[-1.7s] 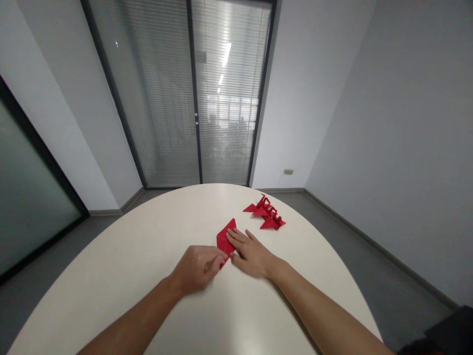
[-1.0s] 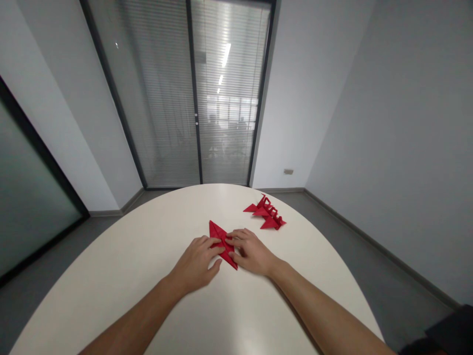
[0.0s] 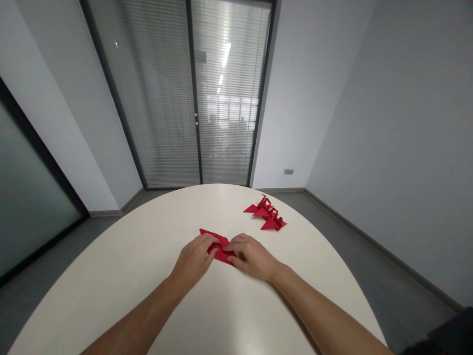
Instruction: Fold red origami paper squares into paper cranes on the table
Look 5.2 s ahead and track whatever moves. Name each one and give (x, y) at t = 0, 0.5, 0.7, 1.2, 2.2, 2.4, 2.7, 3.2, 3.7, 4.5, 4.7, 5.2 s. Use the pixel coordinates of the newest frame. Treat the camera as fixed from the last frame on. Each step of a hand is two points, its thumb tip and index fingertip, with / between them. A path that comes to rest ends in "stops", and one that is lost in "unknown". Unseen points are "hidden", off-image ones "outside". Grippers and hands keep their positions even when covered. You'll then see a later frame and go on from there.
red origami paper: (222, 248) (216, 240) (218, 235) (220, 234) (222, 238) (223, 239) (224, 240) (224, 241) (224, 243) (224, 241) (225, 243) (225, 250)
right hand: (228, 258)/(223, 254) (221, 269)/(216, 245) (217, 273)/(218, 243) (215, 284)/(215, 248) (229, 253)/(227, 251) (231, 250)/(227, 248) (235, 247)/(231, 250) (235, 240)/(234, 243) (233, 250)/(229, 246) (232, 245)/(229, 234) (233, 242)/(232, 236) (232, 244)/(230, 244)

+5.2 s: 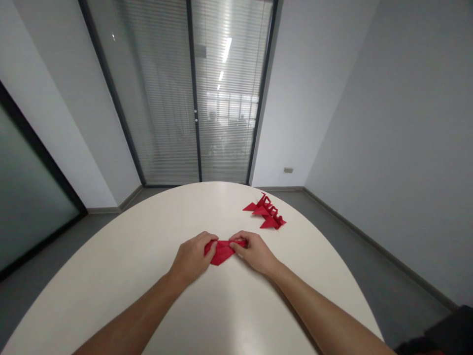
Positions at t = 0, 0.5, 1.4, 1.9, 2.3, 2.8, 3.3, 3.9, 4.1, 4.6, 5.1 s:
red origami paper: (223, 249) (221, 242) (221, 245) (221, 245) (225, 242) (227, 239) (225, 244) stops
left hand: (213, 243)/(218, 240) (222, 254)/(227, 251) (216, 245)/(220, 246) (214, 246)/(222, 244) (219, 249)/(226, 243) (222, 256)/(226, 238) (218, 251)/(227, 244) (217, 249)/(223, 245) stops
right hand: (231, 244)/(229, 243) (236, 241)/(233, 244) (232, 247)/(227, 250) (231, 250)/(224, 252) (234, 244)/(227, 244) (228, 253)/(234, 231) (233, 247)/(227, 243) (233, 248)/(226, 243) (232, 248)/(224, 245) stops

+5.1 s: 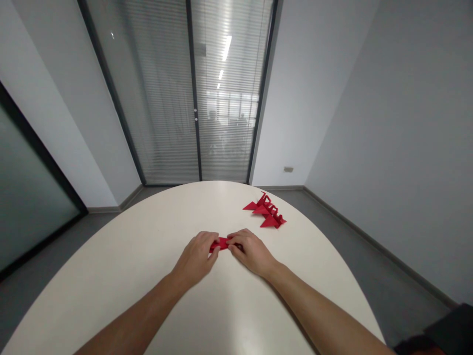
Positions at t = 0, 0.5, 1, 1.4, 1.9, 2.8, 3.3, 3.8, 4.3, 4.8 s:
left hand: (216, 247)/(221, 243) (217, 249)/(223, 246) (216, 246)/(221, 246) (217, 245)/(221, 247) (214, 243)/(219, 243) (216, 245)/(223, 245) (218, 246)/(222, 246) (217, 249)/(222, 246) (217, 251)/(222, 250) (222, 260)/(228, 242)
right hand: (231, 245)/(225, 247) (230, 245)/(226, 248) (232, 247)/(225, 247) (232, 245)/(226, 246) (232, 251)/(225, 250) (232, 247)/(224, 246) (231, 248)/(229, 248) (232, 247)/(230, 249) (229, 253)/(222, 251) (225, 265)/(226, 236)

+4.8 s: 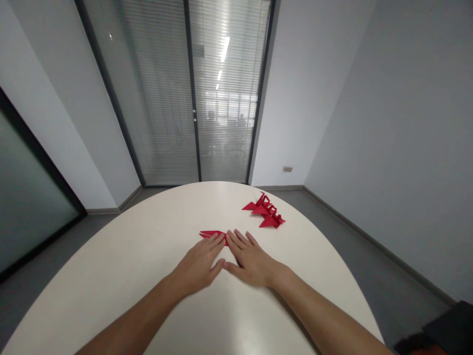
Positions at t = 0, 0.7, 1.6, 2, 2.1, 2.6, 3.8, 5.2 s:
red origami paper: (223, 239) (220, 252) (221, 257) (220, 257) (220, 257) (221, 254) (222, 251) (224, 254)
left hand: (222, 261)/(227, 243) (214, 247)/(218, 236) (211, 257)/(222, 250) (216, 252)/(222, 254) (217, 251)/(221, 253) (216, 248)/(220, 240) (212, 253)/(223, 245) (220, 244)/(224, 244)
right hand: (224, 265)/(225, 237) (225, 269)/(220, 256) (230, 257)/(221, 251) (230, 254)/(224, 252) (230, 252)/(226, 253) (229, 248)/(228, 245) (228, 244)/(226, 247) (227, 244)/(227, 248)

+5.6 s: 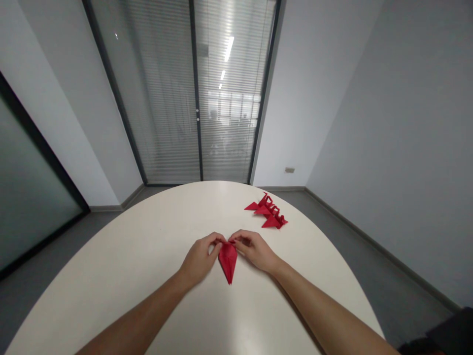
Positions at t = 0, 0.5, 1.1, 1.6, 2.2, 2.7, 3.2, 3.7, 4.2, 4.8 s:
red origami paper: (228, 258) (228, 259) (232, 258) (230, 244) (230, 242) (228, 237) stops
right hand: (232, 242)/(228, 243) (233, 242)/(226, 243) (231, 243)/(229, 236) (230, 245)/(229, 235) (234, 236)/(237, 225) (231, 242)/(235, 226) (233, 236)/(240, 232) (231, 241)/(229, 238) (230, 241)/(229, 237) (229, 243)/(233, 241)

